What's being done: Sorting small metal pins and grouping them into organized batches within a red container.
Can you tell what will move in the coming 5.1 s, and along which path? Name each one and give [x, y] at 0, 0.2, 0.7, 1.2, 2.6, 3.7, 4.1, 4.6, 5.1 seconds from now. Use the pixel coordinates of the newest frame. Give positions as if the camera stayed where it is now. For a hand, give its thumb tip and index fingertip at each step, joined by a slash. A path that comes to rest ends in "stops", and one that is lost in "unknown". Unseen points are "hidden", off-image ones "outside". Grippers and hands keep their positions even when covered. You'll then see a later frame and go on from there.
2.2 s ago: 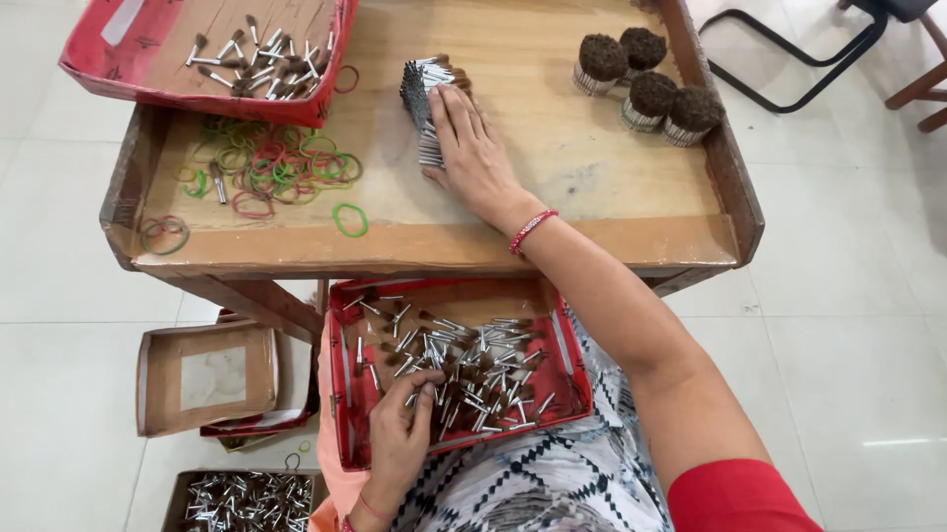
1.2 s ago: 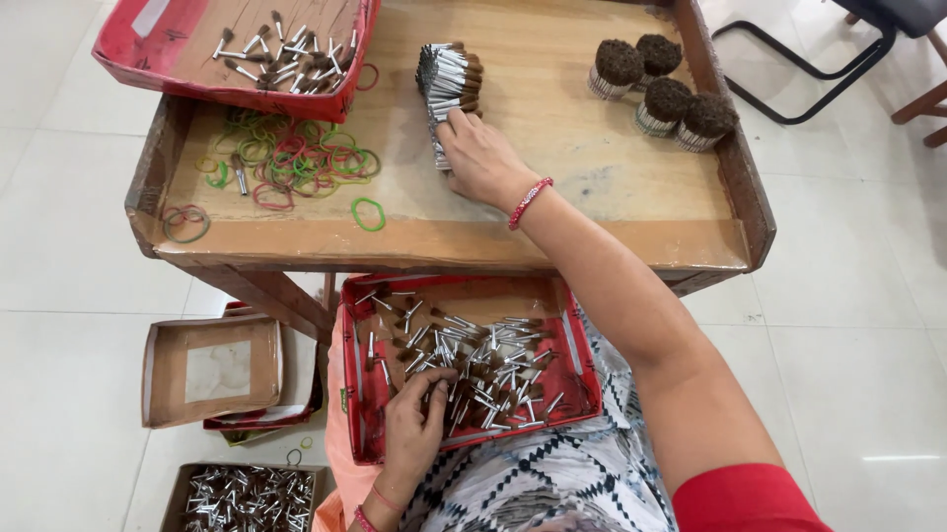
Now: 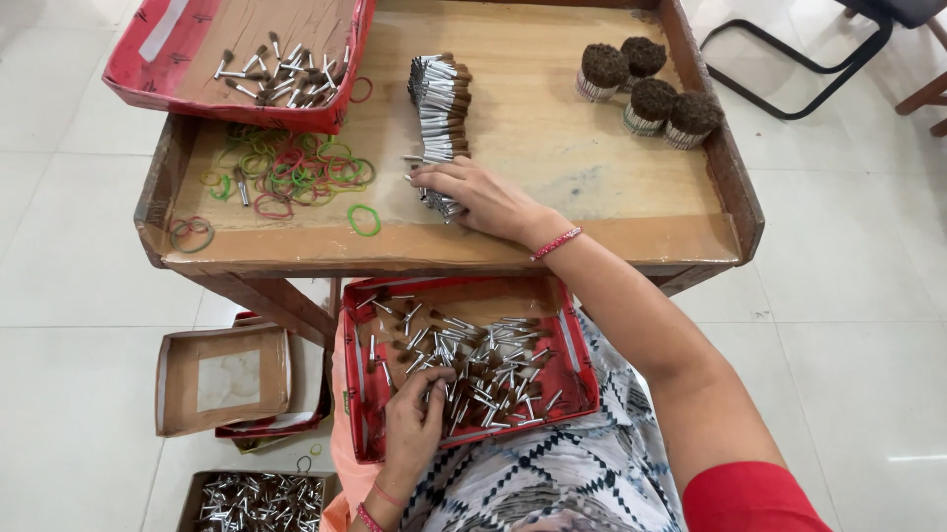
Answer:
bundle of small brush heads with silver metal ferrules: [441, 199] [434, 198] [455, 148] [488, 343] [474, 333] [470, 323] [460, 331] hidden hidden
left hand: [439, 380]/[448, 370] [441, 381]/[448, 371] [435, 378]/[441, 367] [502, 377]/[509, 315] [408, 314]/[443, 286] [491, 347]/[474, 337] [425, 318]/[430, 302] [468, 302]/[467, 282] [441, 286]/[434, 270]
right hand: [458, 216]/[418, 182] [446, 210]/[413, 187] [438, 175]/[439, 138] [475, 352]/[463, 331] [515, 312]/[472, 310] [503, 304]/[470, 301] [486, 308]/[462, 301] [469, 317]/[442, 305] [460, 311]/[439, 307]

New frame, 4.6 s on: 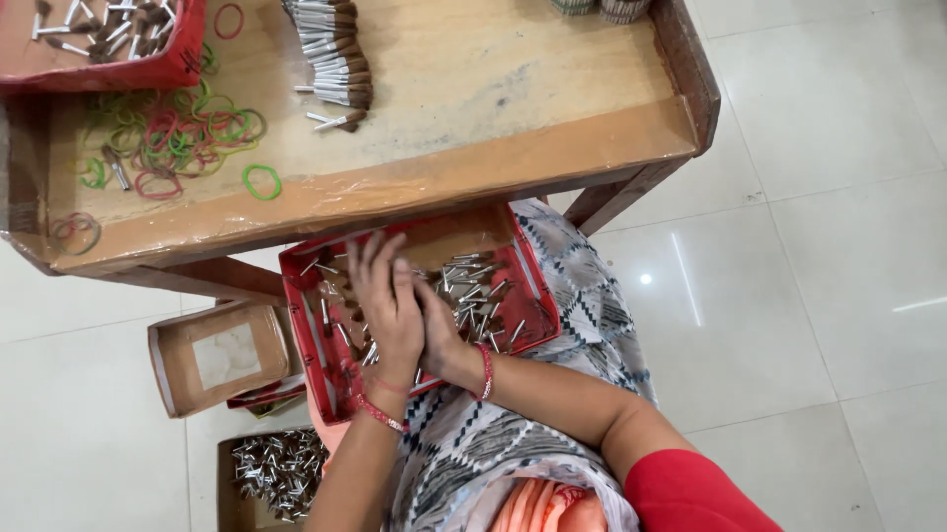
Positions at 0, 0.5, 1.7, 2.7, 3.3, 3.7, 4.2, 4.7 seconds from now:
left hand: [399, 264]/[399, 240] [378, 246]/[373, 228] [391, 260]/[385, 245] [381, 247]/[377, 231] [416, 286]/[412, 259] [392, 241]/[386, 226] [432, 268]/[423, 236] [412, 253]/[414, 233]
right hand: [421, 273]/[391, 264] [416, 266]/[396, 264] [423, 274]/[395, 275] [414, 268]/[390, 272] [409, 263]/[376, 260] [416, 257]/[389, 260] [431, 251]/[394, 240] [432, 257]/[400, 256]

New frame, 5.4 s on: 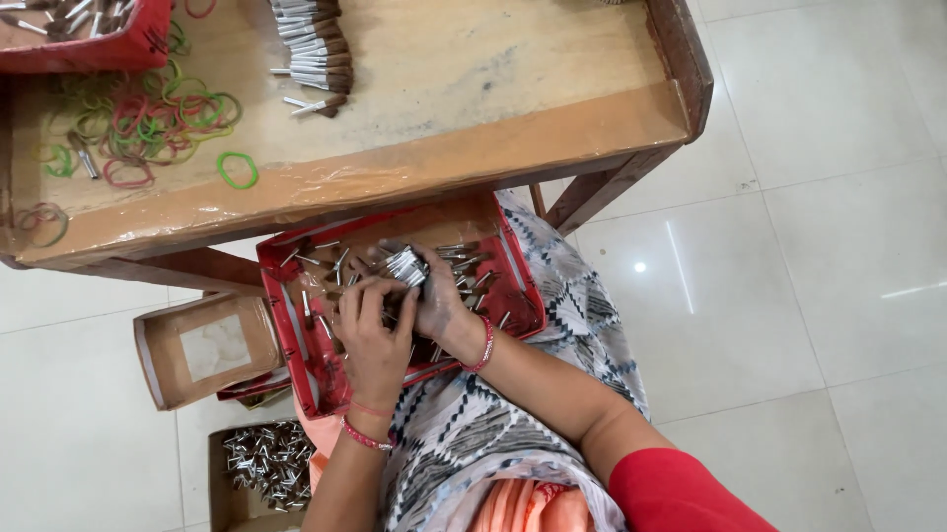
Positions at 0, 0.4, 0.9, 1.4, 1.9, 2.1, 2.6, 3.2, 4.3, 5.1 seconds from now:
left hand: [412, 296]/[398, 289] [393, 292]/[386, 283] [336, 270]/[346, 241] [396, 250]/[385, 229] [392, 242]/[388, 223] [425, 258]/[420, 232] [442, 252]/[434, 225] [417, 241]/[408, 220] [443, 250]/[433, 226] [406, 230]/[401, 216]
right hand: [416, 242]/[384, 246] [414, 237]/[390, 242] [408, 247]/[384, 247] [411, 260]/[381, 266] [418, 259]/[390, 253] [432, 254]/[405, 240] [454, 247]/[422, 226] [450, 250]/[418, 242] [438, 243]/[411, 242] [448, 259]/[411, 251]

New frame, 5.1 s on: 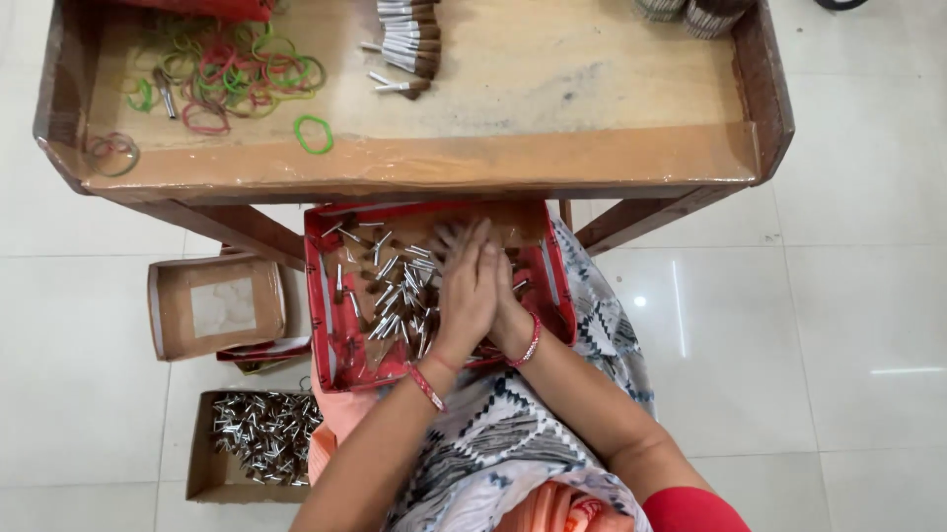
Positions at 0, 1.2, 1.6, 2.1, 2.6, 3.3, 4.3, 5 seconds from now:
bundle of small brush heads with silver metal ferrules: hidden [458, 248] [463, 247] [454, 261] [440, 267] [472, 254] [437, 267] [438, 271]
left hand: [449, 211]/[442, 196] [437, 287]/[423, 270] [435, 290]/[431, 284] [440, 265]/[432, 256] [394, 249]/[405, 225] [328, 258]/[328, 249] [403, 260]/[398, 253] [406, 266]/[404, 266]
right hand: [482, 247]/[445, 233] [487, 220]/[447, 207] [490, 223]/[457, 211] [472, 228]/[443, 233] [459, 235]/[435, 229] [511, 214]/[471, 226] [421, 266]/[418, 262] [426, 270]/[417, 272]

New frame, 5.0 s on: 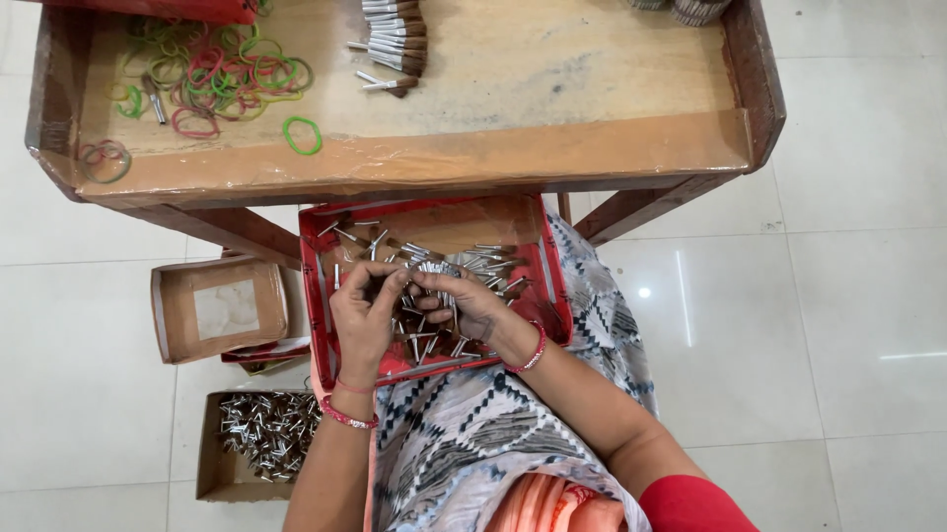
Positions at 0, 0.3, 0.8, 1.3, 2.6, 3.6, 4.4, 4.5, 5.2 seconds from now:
bundle of small brush heads with silver metal ferrules: [435, 276] [431, 280] [431, 277] [436, 274] [440, 270] [436, 276] [456, 259] [456, 259] [438, 264]
left hand: [402, 272]/[400, 272] [382, 257]/[392, 278] [387, 257]/[389, 269] [390, 259]/[394, 262] [393, 259]/[393, 254] [374, 247]/[373, 251] [445, 286]/[435, 282] [449, 290]/[437, 285] [388, 237]/[412, 219]
right hand: [422, 275]/[414, 277] [416, 281]/[403, 278] [418, 280]/[410, 277] [422, 276]/[416, 274] [421, 276]/[413, 272] [423, 275]/[415, 273] [486, 227]/[454, 239] [477, 227]/[455, 239] [463, 236]/[429, 237]

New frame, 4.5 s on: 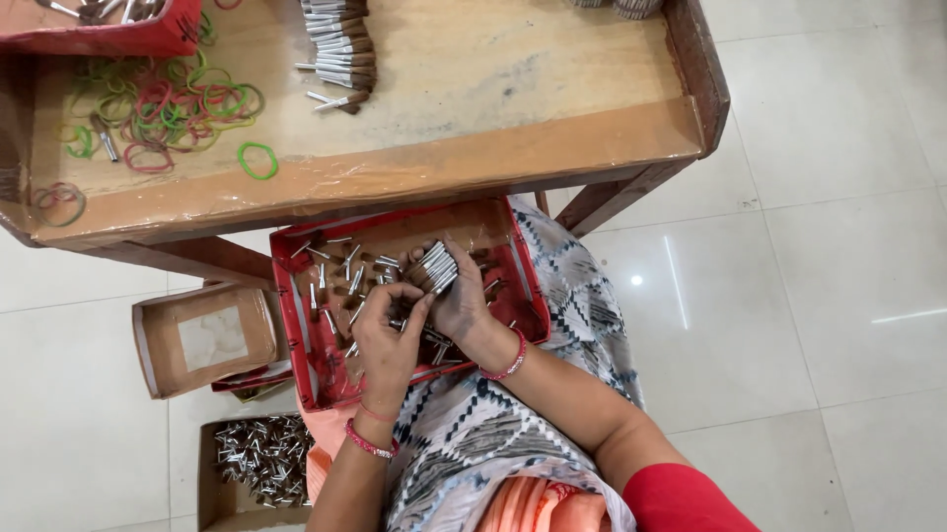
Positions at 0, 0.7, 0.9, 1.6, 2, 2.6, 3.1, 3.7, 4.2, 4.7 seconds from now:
bundle of small brush heads with silver metal ferrules: [434, 267] [415, 274] [417, 266] hidden hidden hidden hidden hidden hidden hidden
left hand: [426, 299]/[415, 294] [361, 251]/[386, 231] [429, 248]/[423, 219] [457, 247]/[454, 225] [450, 250]/[442, 225] [452, 257]/[446, 234] [471, 260]/[461, 233] [427, 227]/[419, 210] [428, 223]/[422, 210] [433, 230]/[430, 213]
right hand: [452, 234]/[431, 247] [439, 244]/[406, 247] [435, 251]/[402, 250] [471, 245]/[436, 226] [458, 248]/[427, 246] [465, 255]/[431, 237] [475, 257]/[439, 232] [460, 255]/[429, 256] stops

